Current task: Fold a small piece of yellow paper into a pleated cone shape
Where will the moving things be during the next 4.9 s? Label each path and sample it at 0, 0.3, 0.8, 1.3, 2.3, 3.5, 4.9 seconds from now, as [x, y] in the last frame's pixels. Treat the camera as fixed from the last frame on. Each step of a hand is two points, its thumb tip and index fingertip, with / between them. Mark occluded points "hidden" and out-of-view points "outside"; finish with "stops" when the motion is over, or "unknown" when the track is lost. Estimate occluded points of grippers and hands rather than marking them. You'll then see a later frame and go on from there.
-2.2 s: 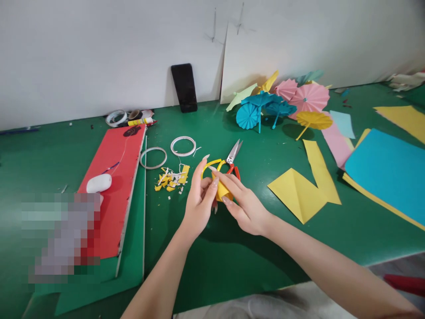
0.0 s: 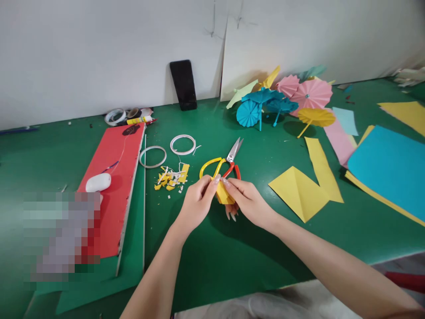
left hand: [220, 180]/[212, 196] [222, 183]/[214, 198] [226, 186]/[218, 199] [227, 189]/[221, 199] [221, 190]/[220, 199] [217, 181]/[214, 174] [218, 184]/[215, 173]
right hand: [222, 181]/[224, 198] [225, 179]/[226, 196] [225, 178]/[230, 196] [226, 176]/[231, 195] [221, 183]/[228, 195] [218, 184]/[223, 202] [218, 190]/[219, 196]

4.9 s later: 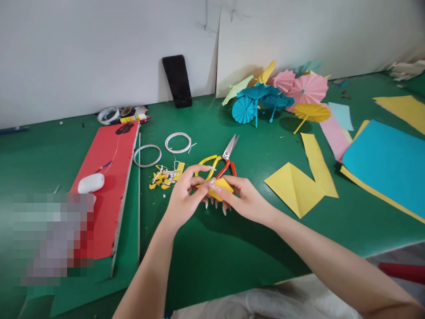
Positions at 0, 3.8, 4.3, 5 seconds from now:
small folded yellow paper: [221, 187] [216, 173] [220, 187] [225, 199]
left hand: [212, 182]/[210, 171] [211, 171]/[215, 193] [222, 180]/[214, 196] [225, 193]/[216, 206]
right hand: [212, 188]/[214, 194] [236, 184]/[216, 170] [233, 198]/[223, 174] [230, 179]/[223, 180]

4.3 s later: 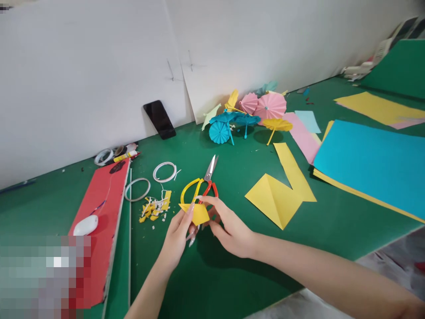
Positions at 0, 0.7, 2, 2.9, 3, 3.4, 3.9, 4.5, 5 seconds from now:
small folded yellow paper: [197, 214] [207, 223] [206, 236] [211, 223] [210, 223] [209, 218] [212, 213] stops
left hand: [196, 207]/[195, 222] [207, 217]/[201, 231] [204, 218]/[204, 230] [218, 235]/[204, 238] [218, 234]/[203, 237] [211, 225]/[197, 233] [198, 212]/[197, 228] [198, 221]/[197, 231] [199, 225]/[198, 232]
right hand: [212, 222]/[197, 201] [208, 203]/[205, 204] [202, 221]/[208, 244] [204, 207]/[214, 228] [203, 210]/[214, 232] [201, 222]/[209, 230] [205, 211]/[203, 215] [208, 212]/[205, 221] [210, 213]/[205, 220]

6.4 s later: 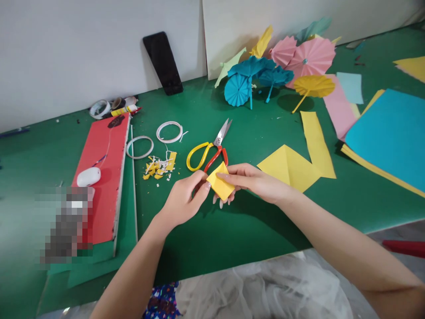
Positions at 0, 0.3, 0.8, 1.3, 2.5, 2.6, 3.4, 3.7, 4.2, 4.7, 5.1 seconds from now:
small folded yellow paper: [220, 182] [216, 181] [214, 187] [215, 189] [219, 186] [218, 187] [217, 211] [216, 200] [216, 193] stops
left hand: [207, 183]/[206, 190] [204, 181]/[220, 166] [204, 183]/[221, 174] [212, 186]/[229, 172] [220, 195]/[228, 165] [223, 197]/[228, 164] [220, 187]/[209, 199] [204, 169]/[202, 191] [211, 175]/[204, 187] [214, 179]/[208, 189] [214, 180]/[205, 193]
right hand: [217, 177]/[213, 189] [216, 180]/[210, 190] [217, 190]/[208, 197] [217, 195]/[211, 202] [216, 185]/[207, 190] [214, 184]/[206, 190] [210, 211]/[214, 220] [210, 206]/[218, 211] [210, 197]/[216, 204] [214, 205]/[212, 202] [212, 203]/[211, 203]

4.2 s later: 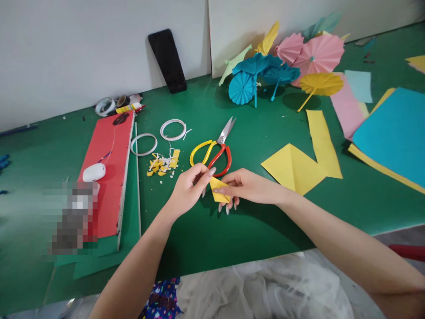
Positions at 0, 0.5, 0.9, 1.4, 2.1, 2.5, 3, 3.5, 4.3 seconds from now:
left hand: [214, 173]/[207, 184] [218, 177]/[211, 186] [218, 178]/[209, 190] [220, 176]/[211, 190] [218, 175]/[210, 189] [215, 174]/[208, 188] [222, 180]/[215, 190] [217, 173]/[211, 188] [221, 177]/[214, 191]
right hand: [214, 194]/[219, 202] [217, 202]/[215, 199] [216, 200]/[215, 200] [214, 188]/[219, 202] [216, 183]/[221, 200] [215, 194]/[219, 201] [214, 192]/[220, 204] [212, 193]/[220, 203] [213, 191]/[216, 193]

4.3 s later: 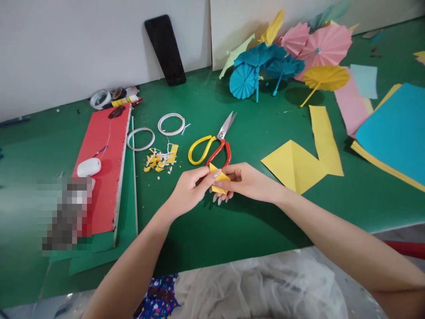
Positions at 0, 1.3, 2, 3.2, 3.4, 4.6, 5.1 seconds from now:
left hand: [219, 173]/[212, 187] [216, 178]/[220, 181] [217, 179]/[218, 184] [211, 167]/[212, 179] [209, 166]/[210, 175] [222, 177]/[220, 186] [218, 174]/[220, 187]
right hand: [211, 188]/[215, 190] [224, 159]/[226, 185] [221, 181]/[226, 187] [215, 180]/[223, 188] [217, 170]/[222, 182] [228, 170]/[236, 186] [228, 173]/[234, 190]

